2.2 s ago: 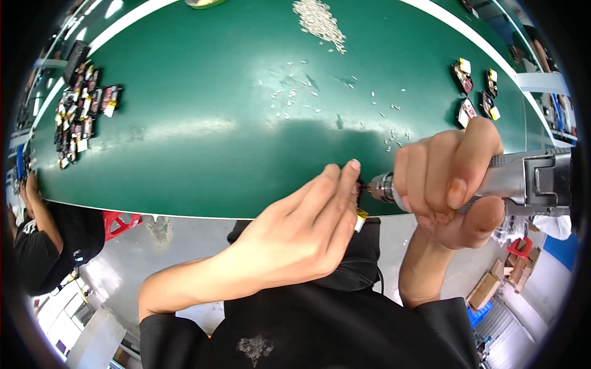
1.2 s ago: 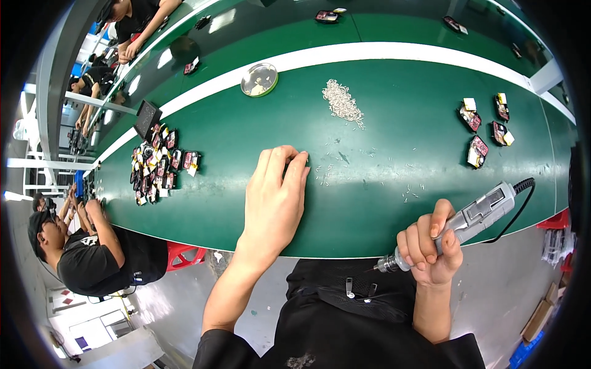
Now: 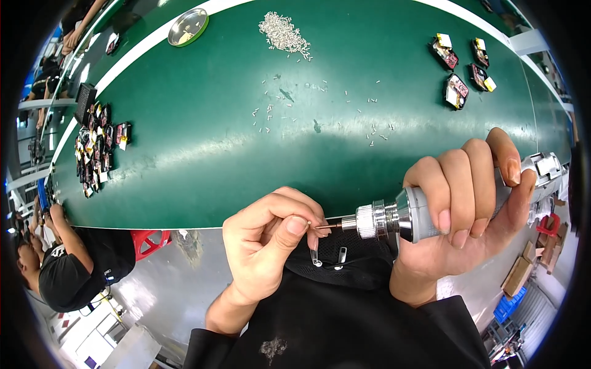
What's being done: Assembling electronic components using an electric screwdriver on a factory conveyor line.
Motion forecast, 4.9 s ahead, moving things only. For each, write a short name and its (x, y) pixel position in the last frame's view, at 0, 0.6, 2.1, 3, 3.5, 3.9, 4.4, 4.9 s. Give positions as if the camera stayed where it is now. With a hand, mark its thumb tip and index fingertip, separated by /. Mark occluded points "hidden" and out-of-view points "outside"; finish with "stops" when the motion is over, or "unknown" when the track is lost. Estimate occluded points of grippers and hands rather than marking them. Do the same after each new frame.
grey electric screwdriver: (462, 203) (462, 195) (432, 165) (394, 226) (383, 229) (451, 192) (411, 153) (371, 159)
black electronic module with battery: (113, 42) (113, 42) (155, 72) (298, 186) (310, 191) (309, 194) (296, 186) (292, 189)
small silver screw: (309, 224) (329, 217) (306, 210) (289, 274) (307, 243) (324, 210) (308, 182) hidden
left hand: (303, 220)/(315, 220) (327, 209)/(322, 211) (160, 87)/(159, 52) (282, 188)/(291, 168) (295, 210)/(299, 186) (293, 214)/(306, 188) (295, 207)/(307, 187) (294, 206)/(305, 184)
right hand: (533, 171)/(514, 180) (519, 174)/(496, 183) (428, 156)/(416, 159) (377, 228)/(374, 228) (351, 232)/(352, 227) (553, 185)/(500, 176) (493, 109)/(429, 125) (386, 157)/(377, 152)

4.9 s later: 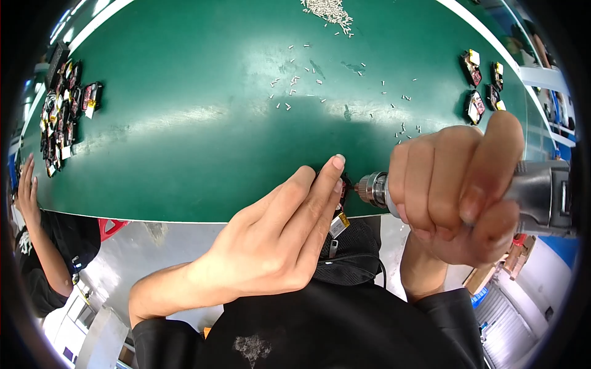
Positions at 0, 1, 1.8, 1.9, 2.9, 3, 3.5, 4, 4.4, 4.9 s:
grey electric screwdriver: (480, 194) (467, 182) (477, 186) (475, 190) (495, 220) (491, 216) (487, 197) (448, 186) (448, 183) (454, 203)
black electronic module with battery: hidden hidden hidden hidden hidden hidden hidden outside outside (386, 170)
small silver screw: hidden hidden hidden hidden (350, 221) (353, 220) (378, 215) (334, 239) hidden hidden
left hand: (302, 202)/(325, 180) (202, 106)/(209, 70) (259, 130)/(257, 126) (272, 147)/(270, 143) (344, 213)/(341, 217) (347, 213)/(345, 217) (203, 123)/(229, 100) outside (107, 6)/outside (293, 194)/(333, 153)
right hand: (517, 209)/(472, 181) (477, 174)/(461, 177) (484, 174)/(468, 178) (486, 173)/(471, 178) (539, 216)/(526, 215) (534, 214)/(521, 212) (520, 183)/(505, 182) (457, 183)/(439, 180) (451, 177)/(434, 177) (447, 209)/(441, 205)

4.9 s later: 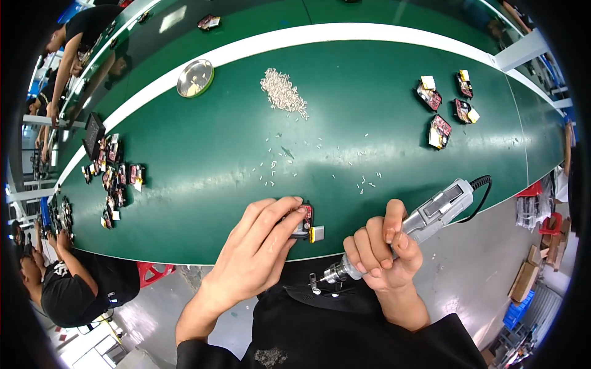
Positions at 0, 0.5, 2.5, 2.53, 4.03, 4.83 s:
grey electric screwdriver: (404, 231) (377, 259) (453, 235) (455, 234) (430, 232) (425, 220)
black electronic module with battery: (304, 222) (328, 238) (228, 216) (194, 201) (144, 176) (144, 176)
small silver screw: hidden hidden hidden hidden (319, 260) (332, 249)
left hand: (287, 241)/(303, 211) (309, 239)/(319, 222) (221, 237)/(216, 210) (194, 222)/(185, 195) (313, 258)/(325, 259) (327, 246)/(327, 248)
right hand: (397, 237)/(394, 234) (347, 261)/(349, 259) (490, 262)/(464, 243) (493, 249)/(467, 236) (491, 199)/(470, 216) (481, 191)/(459, 201)

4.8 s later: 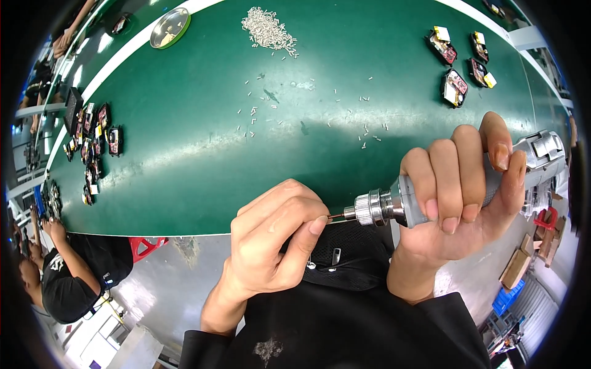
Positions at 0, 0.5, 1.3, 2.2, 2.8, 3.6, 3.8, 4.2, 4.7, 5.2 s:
grey electric screwdriver: (457, 187) (461, 166) (459, 207) (375, 238) (379, 236) (439, 191) (430, 182) (414, 204) (439, 241) (452, 186)
black electronic module with battery: (120, 24) (108, 27) (264, 183) (321, 202) (324, 196) (315, 202) (311, 199) (307, 203) (296, 236) hidden
small silver screw: (329, 218) (327, 201) (322, 251) hidden hidden (324, 198) (320, 194) hidden hidden hidden
left hand: (322, 214)/(322, 216) (121, 35)/(109, 26) (251, 206)/(283, 161) (290, 213)/(308, 189) (308, 215)/(313, 189) (293, 216)/(308, 193) (295, 215)/(310, 192) (294, 222)/(310, 196) (303, 228)/(315, 204) (132, 154)/(118, 133)
right hand: (526, 159)/(503, 167) (484, 141)/(471, 151) (465, 192)/(450, 198) (335, 237)/(336, 236) (343, 234)/(343, 231) (548, 185)/(483, 167) (538, 167)/(468, 156) (482, 259)/(433, 202) (418, 319)/(412, 258) (463, 187)/(437, 182)

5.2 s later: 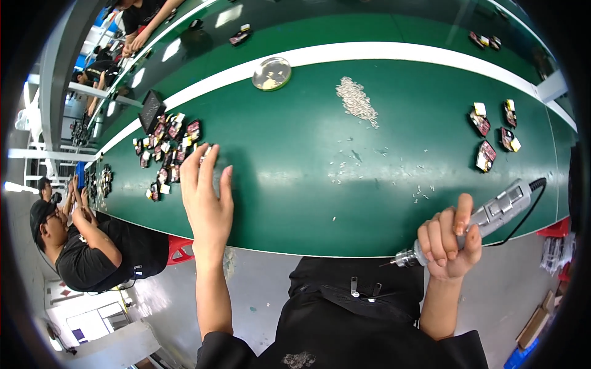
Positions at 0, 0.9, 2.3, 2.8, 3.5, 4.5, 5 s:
grey electric screwdriver: (471, 229) (464, 232) (469, 229) (482, 240) (484, 243) (457, 224) (462, 208)
black electronic module with battery: (240, 36) (240, 36) (240, 36) (240, 36) hidden (189, 57) (275, 128)
small silver screw: hidden hidden hidden hidden (388, 252) (371, 245) (379, 227)
left hand: (224, 169)/(215, 148) (312, 236)/(323, 225) (319, 170)/(327, 156) (351, 230)/(350, 236) (386, 249)/(387, 258) (195, 65)/(180, 65) (235, 160)/(238, 130)
right hand: (478, 229)/(462, 227) (479, 224)/(464, 227) (475, 224)/(462, 229) (508, 219)/(496, 227) (530, 224)/(514, 229) (464, 215)/(454, 215) (468, 204)/(457, 203)

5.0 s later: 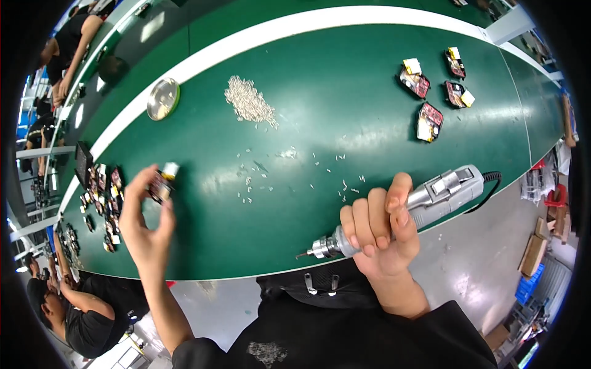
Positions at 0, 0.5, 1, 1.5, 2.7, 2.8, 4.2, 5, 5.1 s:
grey electric screwdriver: (402, 214) (399, 251) (389, 268) (366, 276) (395, 267) (394, 267) (338, 278) (418, 248) (417, 240)
black electronic module with battery: (162, 184) (260, 262) (286, 255) (318, 248) (319, 250) (319, 250) (321, 249) (106, 251) (106, 251)
small silver screw: (297, 256) (311, 278) (300, 306) hidden (306, 276) (306, 276) hidden hidden hidden
left hand: (160, 202)/(153, 173) (254, 261)/(258, 249) (274, 257)/(279, 244) (303, 269)/(301, 248) (303, 270)/(308, 245) (303, 269)/(308, 245) (301, 273)/(303, 250) (128, 223)/(105, 212) (151, 216)/(131, 202)
right hand: (408, 210)/(395, 207) (422, 227)/(410, 228) (389, 257)/(386, 257) (340, 277)/(344, 269) (458, 254)/(419, 265) (458, 253)/(419, 264) (330, 310)/(347, 272) (421, 260)/(408, 245) (410, 249)/(401, 240)

